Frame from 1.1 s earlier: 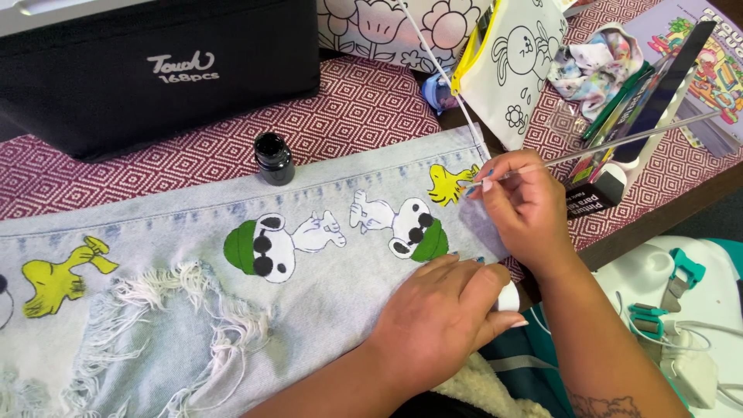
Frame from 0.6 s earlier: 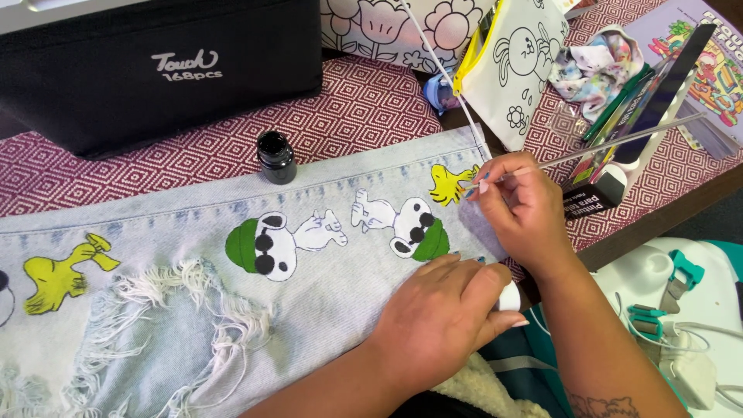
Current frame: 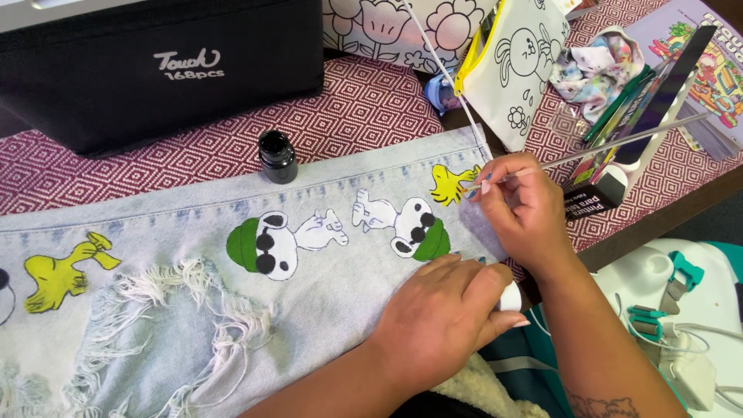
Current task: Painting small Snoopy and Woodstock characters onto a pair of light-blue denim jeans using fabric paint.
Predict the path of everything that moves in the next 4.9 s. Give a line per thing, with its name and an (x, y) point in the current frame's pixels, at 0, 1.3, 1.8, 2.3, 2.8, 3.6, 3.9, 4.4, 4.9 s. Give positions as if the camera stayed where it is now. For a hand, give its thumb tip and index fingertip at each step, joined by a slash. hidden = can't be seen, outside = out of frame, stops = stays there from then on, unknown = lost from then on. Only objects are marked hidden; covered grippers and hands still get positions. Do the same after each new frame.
thin clear-handled paintbrush: (586, 152) (660, 229) (638, 189) (688, 221) (681, 224) (664, 201) (636, 170) (624, 137) (613, 142)
small white paint jar cap: (510, 297) (522, 309) (545, 331) (558, 335) (556, 334) (550, 332) (547, 328) (533, 313) (524, 307)
left hand: (521, 325)/(504, 279) (532, 336)/(530, 277) (542, 353)/(564, 312) (556, 360)/(578, 312) (554, 360)/(573, 314) (551, 358)/(568, 312) (548, 354)/(563, 308) (530, 336)/(546, 289) (523, 333)/(537, 284)
right hand: (483, 186)/(493, 177) (560, 194)/(584, 194) (556, 212)/(571, 203) (575, 198)/(587, 192) (574, 195)/(587, 190) (562, 187)/(589, 179) (539, 180)/(560, 167) (527, 163)/(548, 148) (517, 166)/(537, 151)

